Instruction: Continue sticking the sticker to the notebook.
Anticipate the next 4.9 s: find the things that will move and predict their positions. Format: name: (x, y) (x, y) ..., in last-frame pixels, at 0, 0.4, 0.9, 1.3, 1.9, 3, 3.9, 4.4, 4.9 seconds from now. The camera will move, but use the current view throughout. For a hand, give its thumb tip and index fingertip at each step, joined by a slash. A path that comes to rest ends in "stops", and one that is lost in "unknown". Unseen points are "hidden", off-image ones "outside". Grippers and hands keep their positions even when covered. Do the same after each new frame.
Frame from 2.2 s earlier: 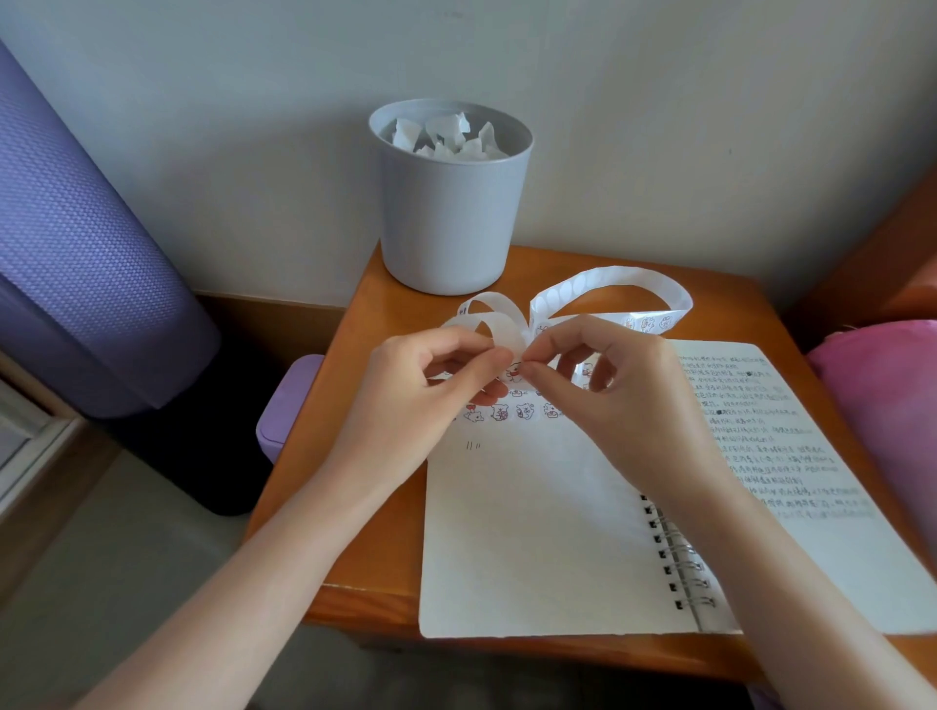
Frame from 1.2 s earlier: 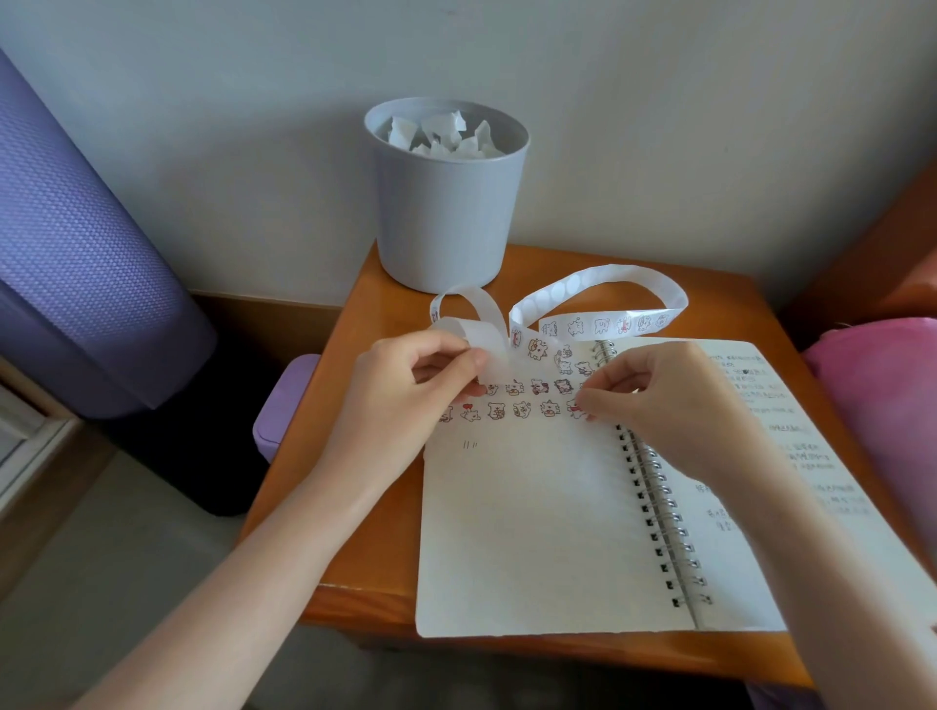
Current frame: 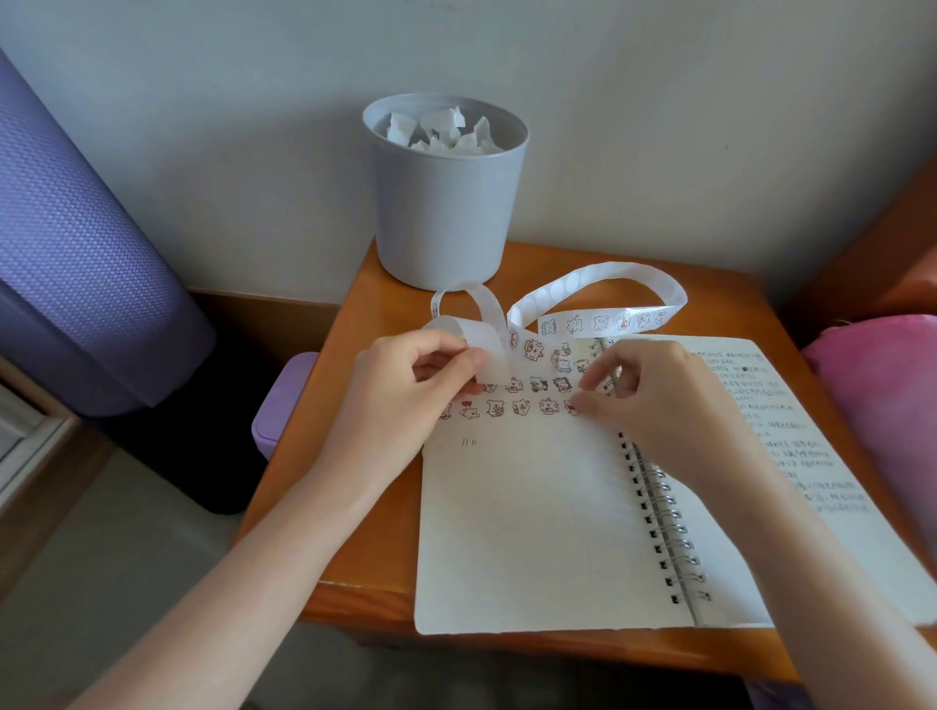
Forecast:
long white sticker backing strip: (515, 322) (515, 322) (525, 319) (533, 320) (531, 321) (531, 323) (530, 338) stops
small cartoon sticker: hidden hidden (533, 338) (530, 356) (524, 354) (519, 366) (600, 399) stops
left hand: (479, 350)/(489, 358) (479, 350)/(489, 358) (486, 320)/(499, 323) (502, 320)/(515, 319) (510, 337)/(518, 341) (510, 342)/(515, 348) (480, 349)/(488, 354) stops
right hand: (566, 393)/(583, 386) (572, 390)/(588, 387) (549, 339)/(549, 334) (542, 345)/(548, 336) (532, 347)/(528, 337) (525, 361)/(525, 359) (599, 380)/(607, 390) (594, 384)/(595, 391) (594, 383)/(598, 392)

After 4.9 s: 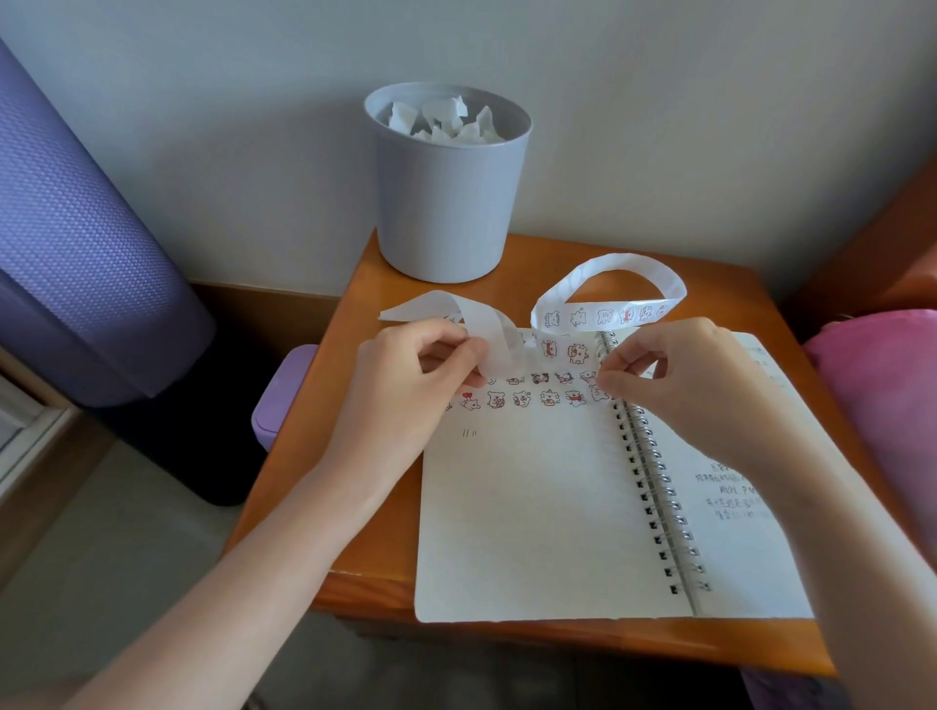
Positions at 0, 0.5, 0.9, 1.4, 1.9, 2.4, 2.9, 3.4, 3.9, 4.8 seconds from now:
small cartoon sticker: hidden hidden hidden hidden hidden (503, 352) (513, 360) (519, 345) (515, 351) (450, 417)
left hand: (480, 340)/(491, 347) (480, 339)/(490, 348) (479, 340)/(492, 349) (477, 344)/(487, 351) (477, 342)/(487, 351) (475, 312)/(483, 323) (483, 308)/(493, 312) (508, 335)/(516, 339) (510, 334)/(511, 330) (459, 311)/(466, 315)
right hand: (596, 375)/(599, 384) (599, 374)/(599, 386) (602, 373)/(594, 379) (596, 377)/(604, 364) (600, 378)/(598, 361) (595, 312)/(596, 314) (521, 348)/(537, 340) (527, 338)/(528, 327) (521, 346)/(521, 339) (452, 402)/(450, 410)

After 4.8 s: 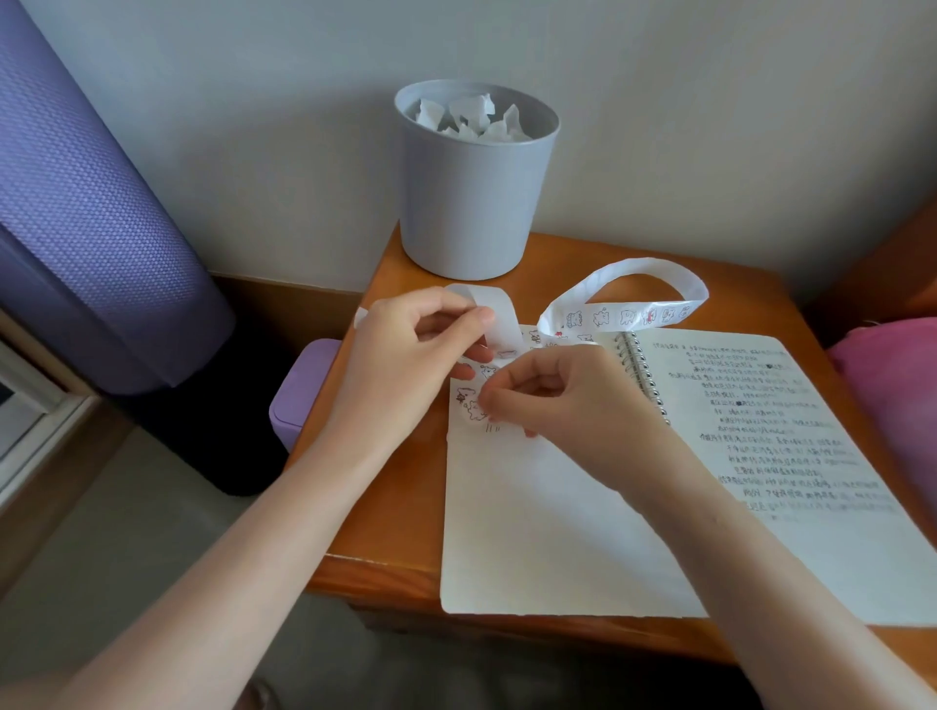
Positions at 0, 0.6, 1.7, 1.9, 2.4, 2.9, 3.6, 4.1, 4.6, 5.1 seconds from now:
small cartoon sticker: hidden hidden hidden hidden (511, 353) (519, 345) (520, 351) (512, 362) (496, 420) (494, 420)
left hand: (486, 307)/(492, 311) (487, 309)/(495, 315) (484, 308)/(492, 316) (487, 308)/(495, 315) (489, 300)/(497, 305) (511, 321)/(519, 327) (516, 325)/(520, 333) (497, 315)/(503, 325) (500, 321)/(507, 327) (493, 324)/(504, 330)
right hand: (477, 397)/(475, 405) (470, 404)/(467, 413) (474, 399)/(485, 390) (472, 403)/(486, 394) (514, 343)/(521, 331) (527, 336)/(527, 324) (528, 343)/(527, 336) (517, 355)/(521, 354) (498, 400)/(499, 410) (496, 399)/(498, 406)

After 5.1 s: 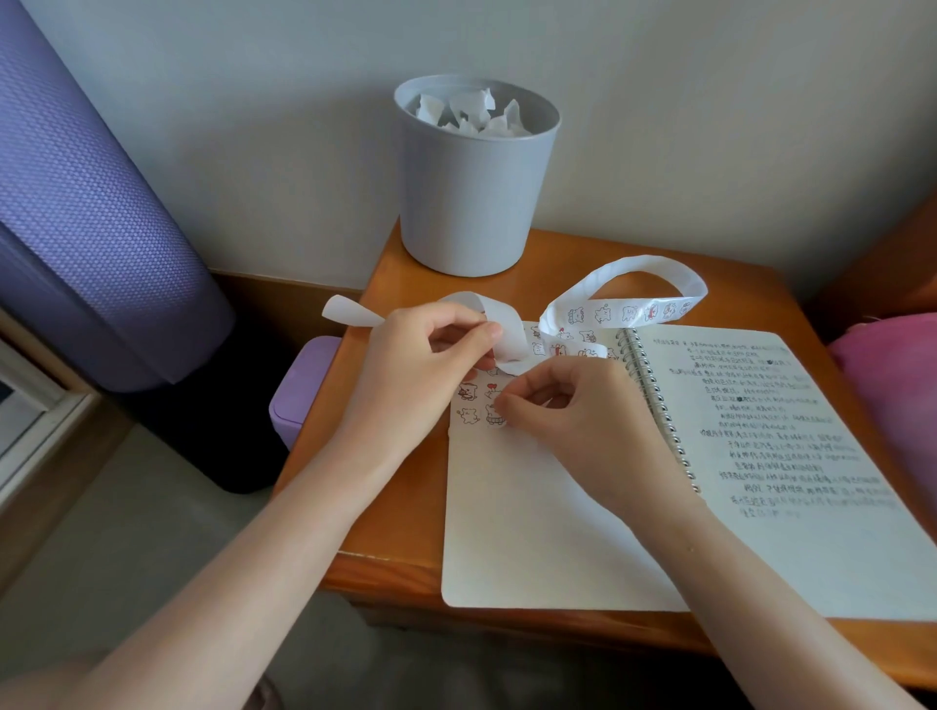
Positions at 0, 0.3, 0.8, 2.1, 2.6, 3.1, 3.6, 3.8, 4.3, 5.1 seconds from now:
small cartoon sticker: hidden hidden hidden hidden (523, 349) (529, 342) (529, 346) (528, 349) (520, 361) (527, 415)
left hand: (494, 320)/(504, 326) (494, 321)/(501, 327) (493, 325)/(503, 331) (498, 315)/(506, 319) (505, 295)/(517, 303) (524, 322)/(533, 325) (528, 327)/(537, 327) (525, 325)/(538, 328) (510, 319)/(518, 321) (505, 325)/(517, 334)
right hand: (497, 396)/(499, 402) (495, 397)/(497, 402) (494, 404)/(506, 391) (510, 379)/(520, 377) (535, 341)/(540, 333) (537, 337)/(537, 327) (534, 342)/(538, 341) (535, 342)/(538, 343) (523, 355)/(530, 359) (527, 401)/(529, 408)

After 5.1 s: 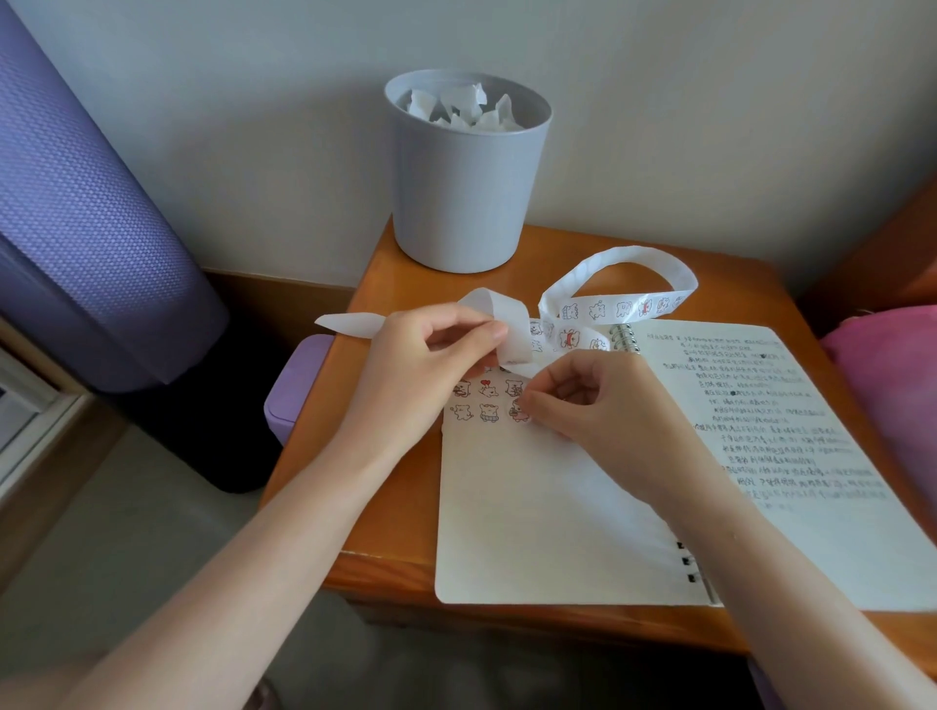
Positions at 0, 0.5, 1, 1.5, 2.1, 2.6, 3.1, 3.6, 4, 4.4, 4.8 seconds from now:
small cartoon sticker: hidden hidden hidden hidden (534, 345) (531, 345) (532, 347) (531, 352) (525, 398) (549, 407) (549, 411)
left hand: (497, 321)/(510, 330) (498, 325)/(511, 332) (500, 325)/(512, 336) (505, 308)/(515, 306) (522, 321)/(534, 321) (521, 324)/(529, 324) (525, 327)/(534, 325) (518, 327)/(526, 331) (509, 325)/(520, 329) stops
right hand: (520, 397)/(523, 404) (516, 401)/(520, 404) (525, 390)/(532, 387) (531, 344)/(539, 337) (538, 331)/(560, 318) (538, 339)/(538, 327) (538, 342)/(545, 334) (536, 347)/(541, 343) (522, 394)/(529, 396) (544, 396)/(547, 399) (547, 402)/(548, 407)

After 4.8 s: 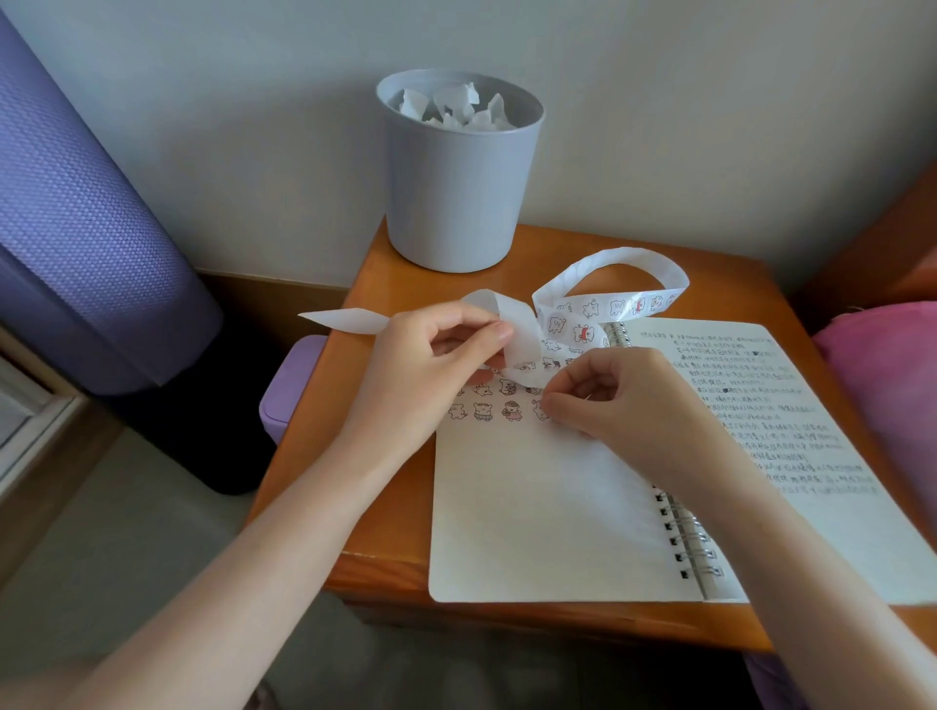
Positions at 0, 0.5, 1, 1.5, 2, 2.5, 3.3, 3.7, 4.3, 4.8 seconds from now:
left hand: (501, 327)/(514, 334) (501, 327)/(511, 333) (500, 327)/(513, 334) (500, 329)/(513, 340) (501, 332)/(514, 341) (504, 327)/(514, 335) (524, 338)/(527, 336) (525, 340)/(527, 342) (528, 342)/(536, 339) (526, 341)/(531, 331)
right hand: (540, 400)/(542, 405) (539, 399)/(540, 404) (538, 396)/(541, 405) (538, 399)/(539, 403) (531, 384)/(554, 383) (539, 389)/(550, 384) (546, 331)/(557, 323) (541, 339)/(539, 329) (542, 344)/(540, 334) (539, 348)/(542, 345)

